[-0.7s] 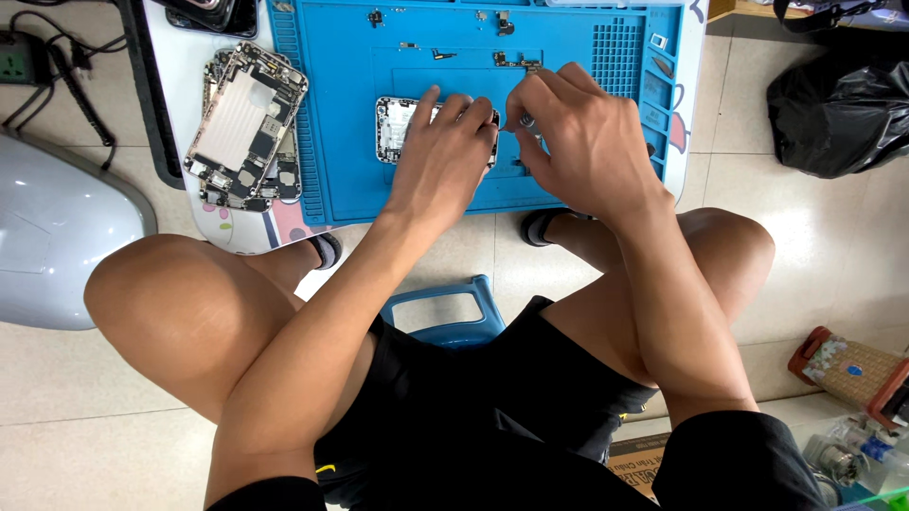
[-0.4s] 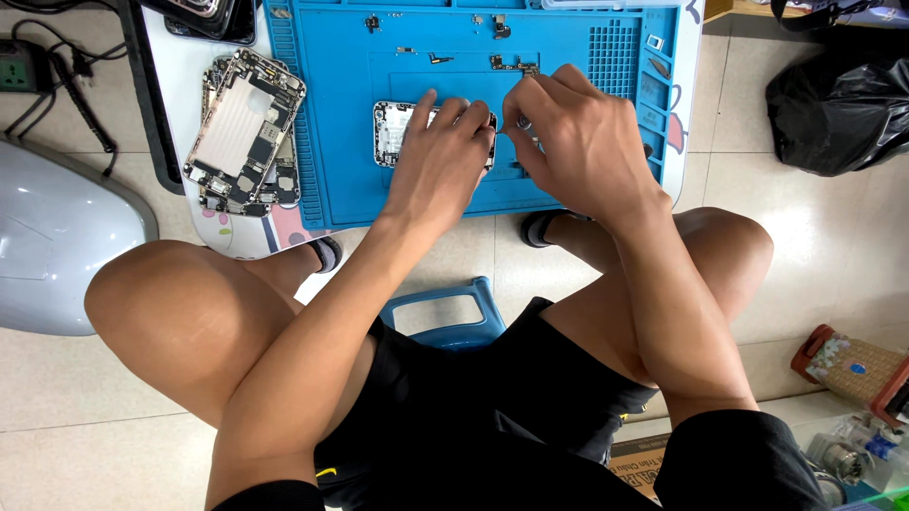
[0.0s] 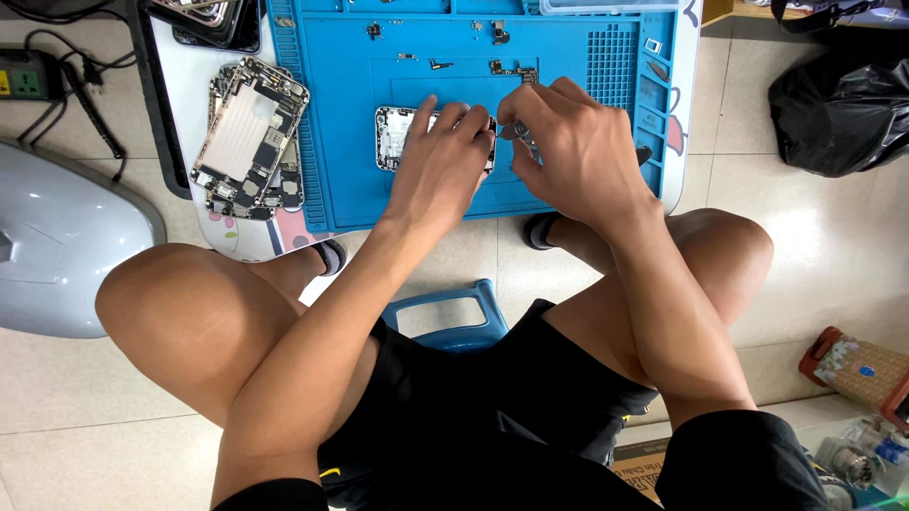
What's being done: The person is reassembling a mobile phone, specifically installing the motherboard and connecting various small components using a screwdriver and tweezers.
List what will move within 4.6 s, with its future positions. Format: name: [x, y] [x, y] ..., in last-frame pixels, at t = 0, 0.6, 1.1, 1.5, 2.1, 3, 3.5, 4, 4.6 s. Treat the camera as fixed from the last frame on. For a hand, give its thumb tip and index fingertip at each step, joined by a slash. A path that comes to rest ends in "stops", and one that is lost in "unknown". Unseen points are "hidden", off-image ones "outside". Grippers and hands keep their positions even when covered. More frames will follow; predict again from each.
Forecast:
silver precision screwdriver: [524, 136] [525, 133] [526, 131] [528, 126] [646, 24] outside outside stops
left hand: [479, 152]/[482, 141] [474, 169]/[484, 142] [474, 170]/[486, 142] [476, 163]/[480, 141] [479, 174]/[481, 143] [472, 168]/[481, 140] [474, 171]/[479, 143] [475, 175]/[480, 143] [478, 179]/[479, 153]
right hand: [524, 132]/[512, 119] [512, 133]/[516, 118] [508, 132]/[514, 114] [519, 126]/[523, 111] [598, 21]/[629, 6] outside outside outside outside

